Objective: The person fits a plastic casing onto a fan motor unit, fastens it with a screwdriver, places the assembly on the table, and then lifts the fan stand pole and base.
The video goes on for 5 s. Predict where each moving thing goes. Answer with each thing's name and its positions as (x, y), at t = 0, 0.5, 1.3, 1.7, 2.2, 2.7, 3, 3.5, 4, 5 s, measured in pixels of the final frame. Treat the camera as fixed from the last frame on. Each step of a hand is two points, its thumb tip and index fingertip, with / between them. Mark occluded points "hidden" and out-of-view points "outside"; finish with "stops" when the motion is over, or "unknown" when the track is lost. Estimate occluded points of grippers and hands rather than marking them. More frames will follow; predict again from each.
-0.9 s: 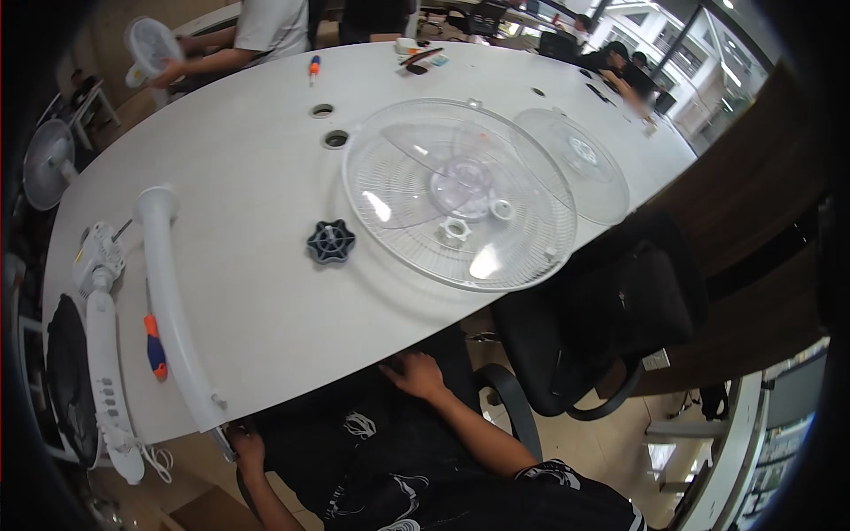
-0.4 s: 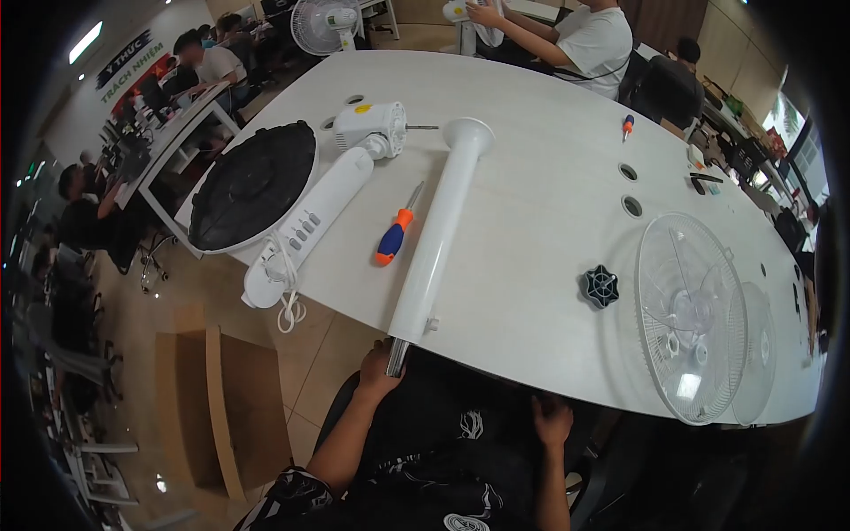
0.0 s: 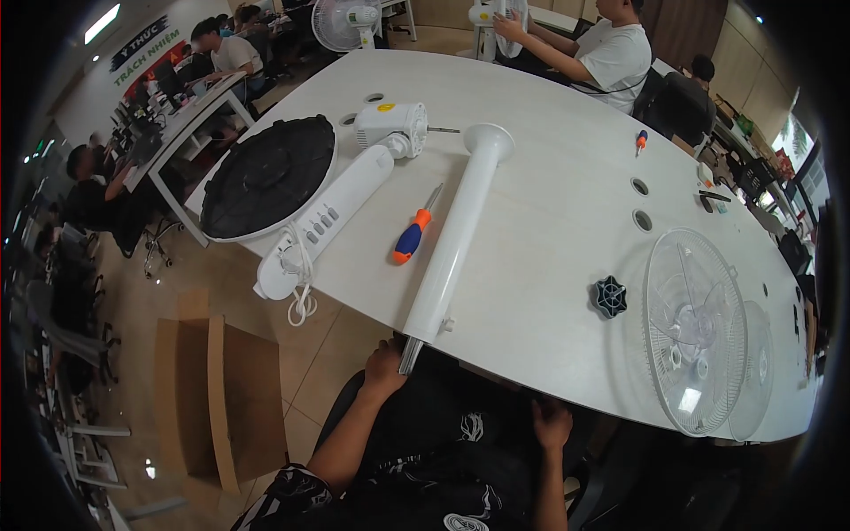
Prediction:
left hand: (409, 355)/(395, 348) (394, 361)/(384, 350) (413, 359)/(397, 350) (415, 353)/(396, 349) (415, 353)/(396, 348) (412, 359)/(394, 347) (374, 349)/(349, 329) (266, 281)/(245, 270) (264, 235)/(254, 229) (331, 352)/(304, 332)
right hand: (535, 405)/(546, 401) (529, 402)/(541, 397) (526, 398)/(537, 402) (525, 399)/(534, 405) (525, 398)/(534, 405) (525, 399)/(535, 403) (524, 397)/(533, 404) (525, 396)/(533, 404) (523, 398)/(532, 401) (446, 202)/(474, 215)

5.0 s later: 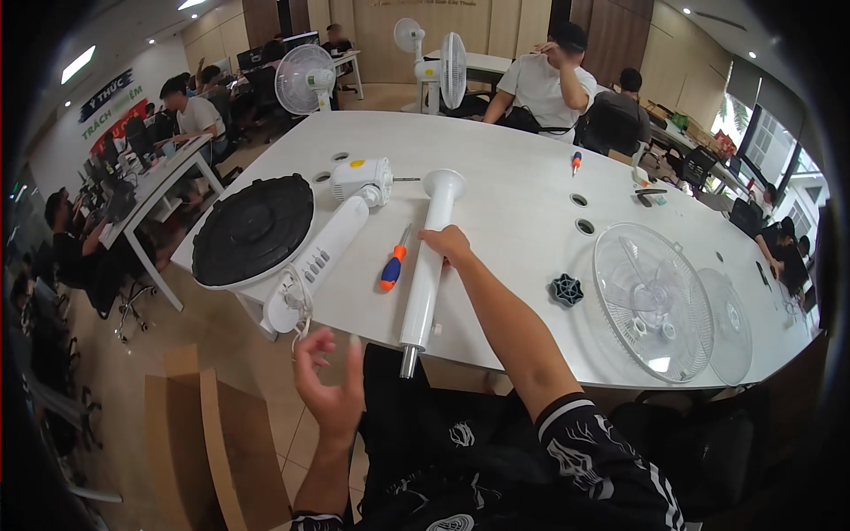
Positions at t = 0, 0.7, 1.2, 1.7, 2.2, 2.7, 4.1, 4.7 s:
white fan stand pole: (429, 263) (504, 283) (505, 400) (493, 401) (477, 431) (482, 437) (426, 395) hidden
round black and white fan base: (254, 230) (254, 230) (254, 230) (254, 230) (254, 229) (258, 226) (182, 203) (378, 341)
left hand: (354, 346)/(329, 333) (473, 427)/(459, 398) (441, 427)/(441, 409) (223, 306)/(231, 309) (218, 265)/(226, 267) (239, 265)/(243, 261) (107, 315)/(106, 295) (212, 461)/(212, 411)
right hand: (418, 236)/(441, 245) (474, 338)/(491, 302) (459, 427)/(472, 395) (458, 418)/(479, 376) (449, 450)/(462, 408) (450, 434)/(464, 392) (406, 431)/(414, 382) unknown

